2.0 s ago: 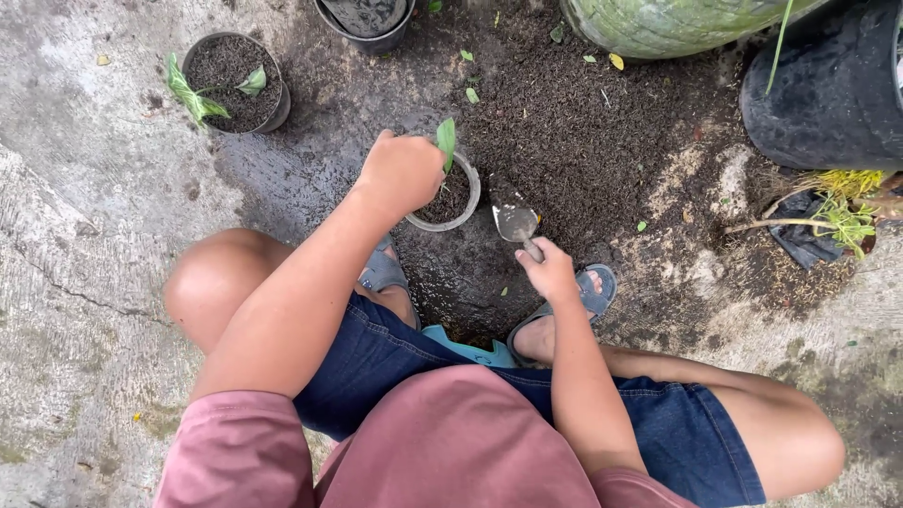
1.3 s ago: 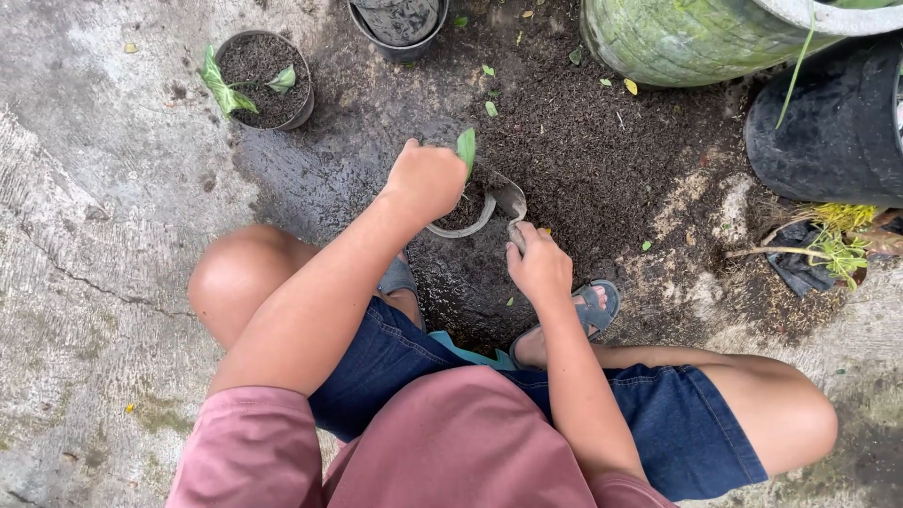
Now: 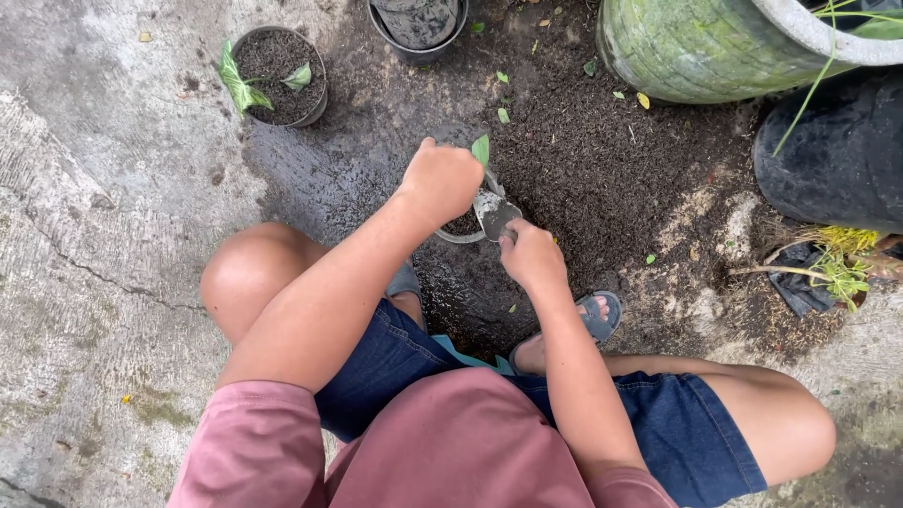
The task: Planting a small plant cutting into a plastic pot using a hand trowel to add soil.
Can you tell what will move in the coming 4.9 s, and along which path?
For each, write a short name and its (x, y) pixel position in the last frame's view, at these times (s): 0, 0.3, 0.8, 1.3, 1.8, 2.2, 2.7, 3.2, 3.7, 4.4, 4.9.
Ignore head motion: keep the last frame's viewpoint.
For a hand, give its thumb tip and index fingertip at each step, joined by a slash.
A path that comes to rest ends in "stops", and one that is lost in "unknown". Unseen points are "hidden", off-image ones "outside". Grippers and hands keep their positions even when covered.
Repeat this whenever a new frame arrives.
metal hand trowel: (498, 219) (504, 223) (507, 243) (572, 250) (494, 261) (499, 239) (516, 227) (508, 237) (431, 232) (434, 224) (435, 220)
green plant cutting: (481, 152) (488, 155) (467, 172) (433, 155) (405, 159) (398, 164) (398, 164) (419, 139) (447, 122) (459, 124) (461, 128)
light gray plastic pot: (466, 206) (466, 206) (457, 205) (442, 193) (435, 176) (437, 187) stops
left hand: (458, 178)/(454, 185) (477, 168)/(495, 137) (433, 208)/(406, 193) (416, 223)/(412, 226) (448, 213)/(442, 210) (476, 221)/(471, 210) (441, 226)/(430, 221) (411, 186)/(430, 167) (433, 160)/(441, 158) (448, 162)/(450, 163) (452, 165)/(450, 170)
right hand: (511, 241)/(513, 231) (514, 246)/(519, 236) (516, 263)/(517, 252) (586, 275)/(588, 266) (507, 284)/(508, 276) (501, 263)/(506, 256) (518, 259)/(524, 247) (522, 273)/(529, 256) (448, 253)/(455, 243) (451, 227)/(450, 229) (454, 217)/(448, 222)

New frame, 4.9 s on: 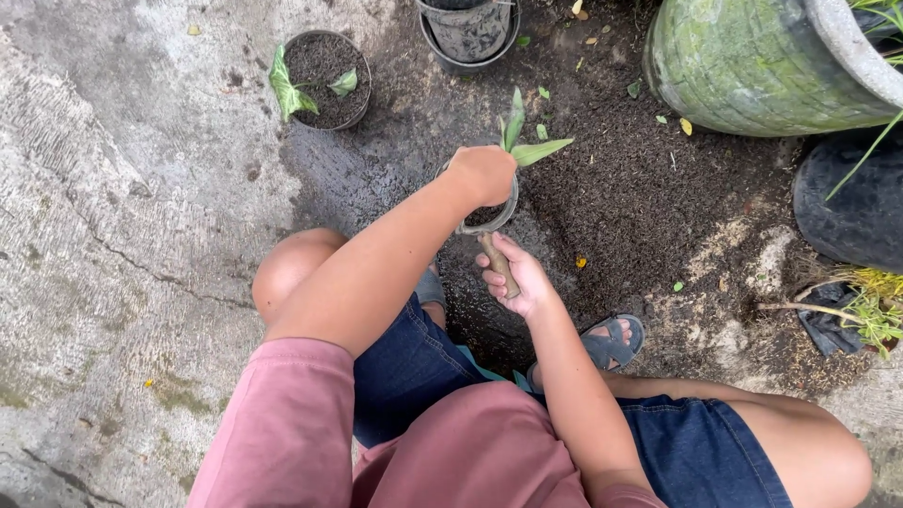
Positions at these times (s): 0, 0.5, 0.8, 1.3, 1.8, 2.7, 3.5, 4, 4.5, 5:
green plant cutting: (516, 144) (515, 144) (515, 141) (518, 143) (511, 138) (507, 137) (505, 136) (503, 138) (499, 134) (494, 131)
left hand: (499, 178)/(495, 182) (496, 179)/(492, 186) (496, 178)/(494, 185) (495, 176)/(490, 188) (496, 174)/(492, 183) (490, 174)/(491, 177) (488, 173)/(491, 173) (487, 172)/(489, 173) stops

